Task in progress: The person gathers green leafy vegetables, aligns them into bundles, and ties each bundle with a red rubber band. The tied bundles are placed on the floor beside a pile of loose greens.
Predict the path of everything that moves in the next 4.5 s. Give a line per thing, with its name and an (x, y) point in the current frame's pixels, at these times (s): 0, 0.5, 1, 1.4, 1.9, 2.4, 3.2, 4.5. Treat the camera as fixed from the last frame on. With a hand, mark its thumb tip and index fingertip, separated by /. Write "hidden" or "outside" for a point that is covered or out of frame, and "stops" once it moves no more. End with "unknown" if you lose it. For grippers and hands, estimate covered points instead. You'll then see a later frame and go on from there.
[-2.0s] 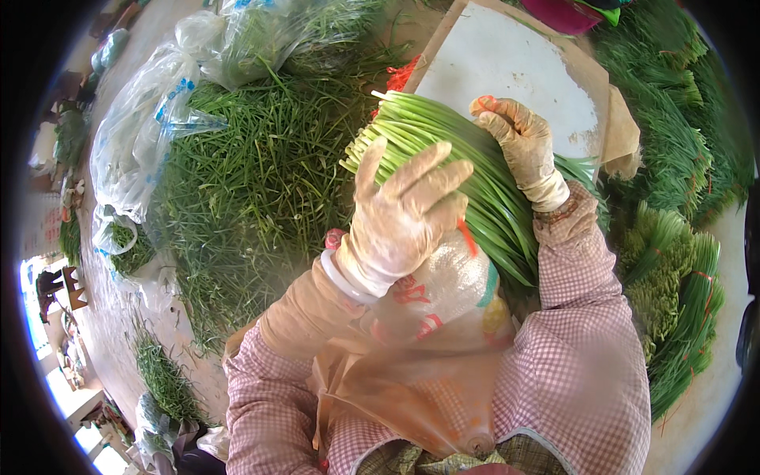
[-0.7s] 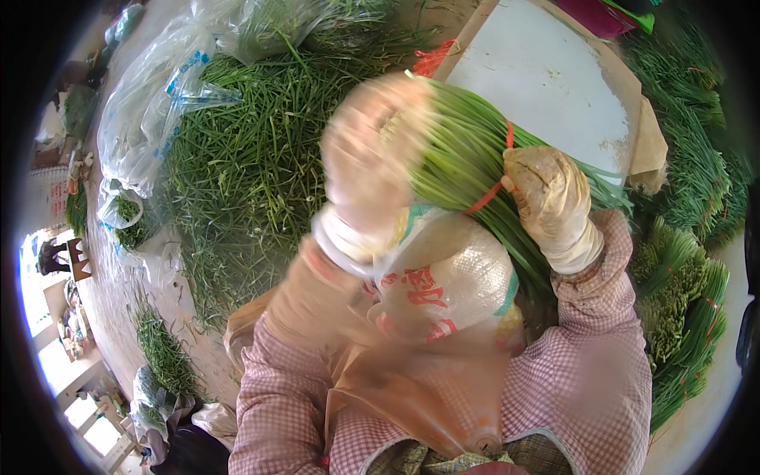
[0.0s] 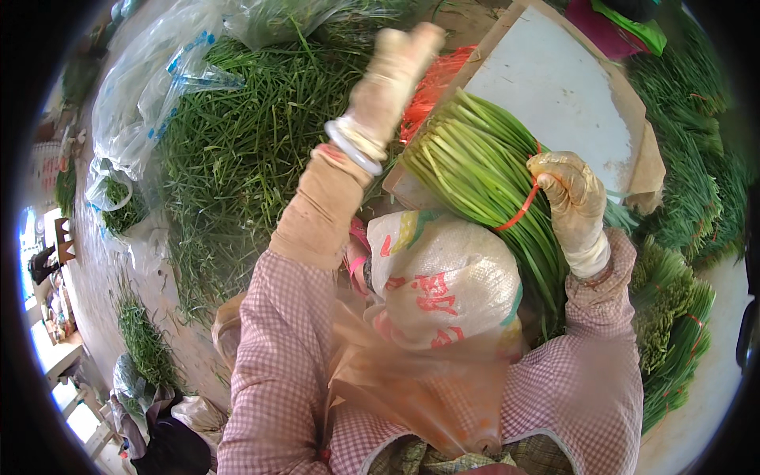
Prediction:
tied bundle of green chives: (501, 176) (521, 172) (546, 186) (560, 155) (572, 177) (662, 145) (549, 153) (509, 98)
red plastic tie: (525, 204) (553, 187) (553, 175) (568, 163) hidden hidden (528, 202) (506, 146)
left hand: (386, 35)/(433, 32) (444, 75)/(463, 70) (496, 198)/(554, 130) (517, 157)/(523, 97) (536, 212)/(559, 121) (616, 247)/(652, 71) (498, 180)/(545, 98) (306, 226)/(271, 158)
right hand: (535, 177)/(538, 167) (568, 141)/(558, 141) (575, 133)/(571, 134) (606, 200)/(583, 214) (508, 218)/(504, 217) (522, 191)/(524, 185) (543, 237)/(543, 239) (490, 131)/(489, 55)

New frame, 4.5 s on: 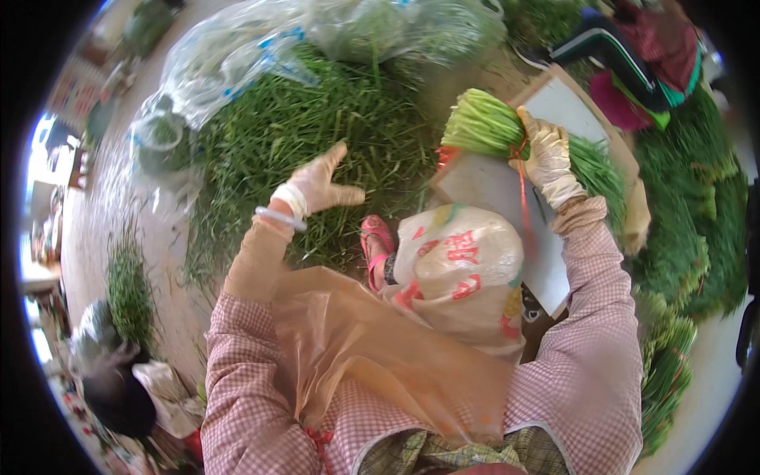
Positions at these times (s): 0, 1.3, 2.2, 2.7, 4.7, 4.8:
tied bundle of green chives: (528, 142) (197, 316) (233, 323) (233, 310) outside outside
red plastic tie: (521, 178) (236, 283) (280, 284) (269, 278) hidden hidden
left hand: (362, 198)/(342, 142) (182, 341)/(172, 302) (220, 351)/(191, 311) (221, 347)/(180, 315) outside outside
right hand: (511, 165)/(520, 108) (236, 401)/(231, 405) (132, 241)/(123, 234) (175, 285)/(171, 280) (241, 287)/(238, 279) (246, 286)/(242, 281)

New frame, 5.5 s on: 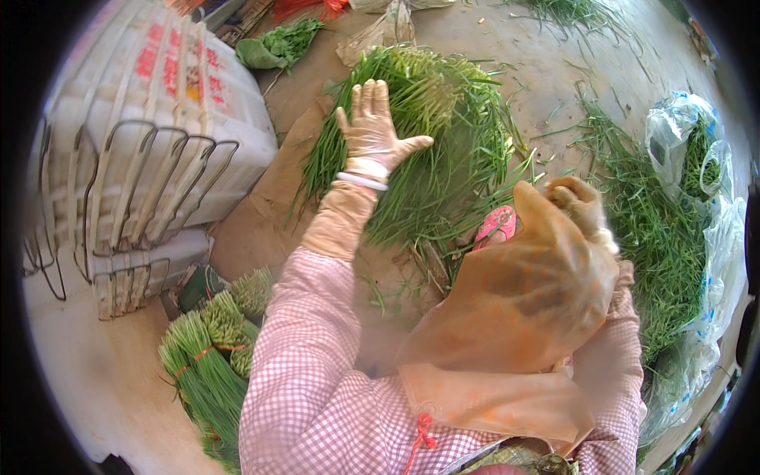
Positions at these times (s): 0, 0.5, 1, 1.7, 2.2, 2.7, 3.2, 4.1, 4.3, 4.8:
loose bunch of green chives: (398, 119) (415, 129) (373, 159) (385, 171) (402, 194) (408, 187) (423, 194) (648, 289) (643, 288) (631, 257)
few stray chive stalks: hidden (519, 168) (519, 168) (519, 168) (519, 168) (519, 168) (519, 168) (519, 180) (528, 170) (548, 160)
left hand: (429, 143)/(378, 82) (425, 138)/(405, 102) (399, 162)/(363, 119) (410, 174)/(369, 131) (425, 116)/(412, 115) (409, 141)/(405, 134) (441, 155)/(456, 149) (521, 160)/(517, 156) (524, 174)/(517, 168) (558, 148)/(555, 148)
right hand: (555, 188)/(550, 185) (542, 151)/(536, 147) (420, 163)/(428, 66) (381, 160)/(377, 123) (402, 183)/(391, 141) (409, 173)/(406, 137) (448, 178)/(430, 145) (682, 313)/(686, 288) (668, 304)/(671, 278) (656, 240)/(649, 216)

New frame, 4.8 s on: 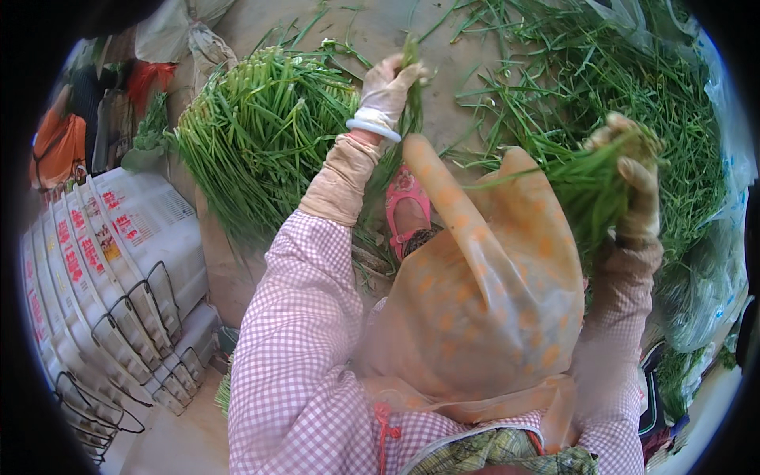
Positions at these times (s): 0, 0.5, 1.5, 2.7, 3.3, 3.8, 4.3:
loose bunch of green chives: (594, 184) (592, 157) (610, 159) (619, 410) (619, 403) (603, 407) hidden
few stray chive stalks: (412, 95) (463, 115) hidden hidden hidden hidden hidden
left hand: (423, 67)/(423, 68) (575, 118)/(574, 121) (578, 113)/(577, 106) (408, 232)/(377, 214) (438, 198)/(429, 193) (468, 182)/(467, 165) unknown
right hand: (625, 163)/(605, 111) (590, 154)/(588, 100) (634, 142)/(620, 95) (645, 456)/(677, 426) (650, 440)/(680, 411) (636, 440)/(664, 417) unknown

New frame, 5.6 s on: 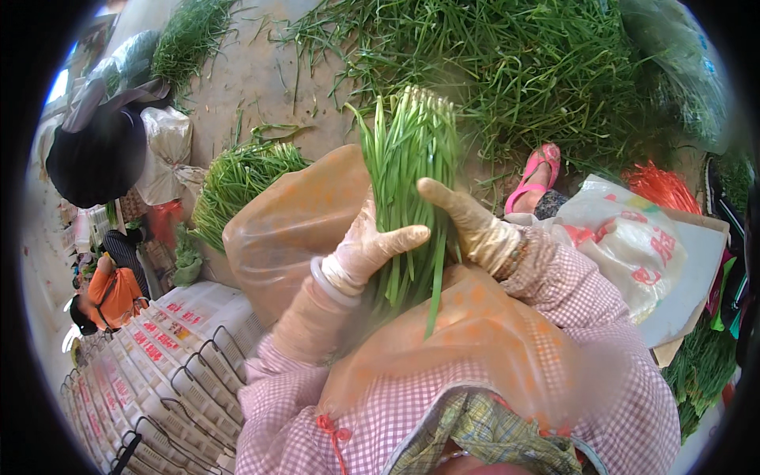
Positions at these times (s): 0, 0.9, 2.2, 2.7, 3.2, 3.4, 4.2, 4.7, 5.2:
loose bunch of green chives: (410, 190) (378, 144) (346, 61) (295, 175) (314, 190) (302, 208) (323, 184) (313, 181) (310, 184)
left hand: (424, 225)/(426, 179) (391, 170)/(394, 146) (300, 136)/(295, 96) (289, 273)/(288, 250) (302, 276)/(302, 242) (298, 281)/(309, 250) (306, 274)/(305, 248) (294, 295)/(304, 263) (309, 296)/(302, 266)
right hand: (425, 177)/(397, 177) (378, 108)/(383, 102) (428, 45)/(359, 38) (374, 47)/(371, 54) (392, 147)/(350, 58) (325, 188)/(284, 140) (414, 94)/(395, 71) (409, 67)/(389, 73) (382, 115)/(383, 109)

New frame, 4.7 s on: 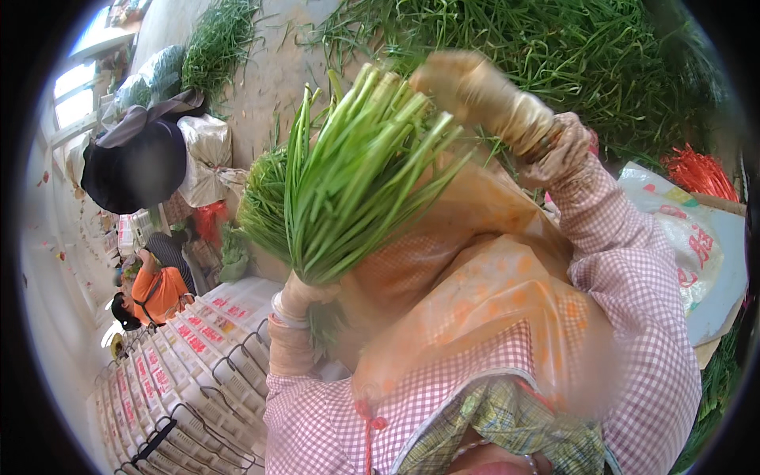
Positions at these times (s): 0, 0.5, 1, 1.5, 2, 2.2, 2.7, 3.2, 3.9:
left hand: (334, 288)/(344, 257) (348, 289)/(342, 261) (340, 290)/(344, 265) (341, 271)/(343, 257) (337, 288)/(343, 271) (335, 292)/(343, 268) (344, 291)/(345, 264) (352, 282)/(352, 260) (346, 280)/(351, 258)
right hand: (428, 60)/(410, 68) (410, 110)/(411, 104) (397, 133)/(397, 115) (381, 144)/(374, 125) (465, 43)/(456, 44) (420, 107)/(404, 111) (439, 134)/(410, 117) (413, 127)/(414, 106) (418, 95)/(409, 84)

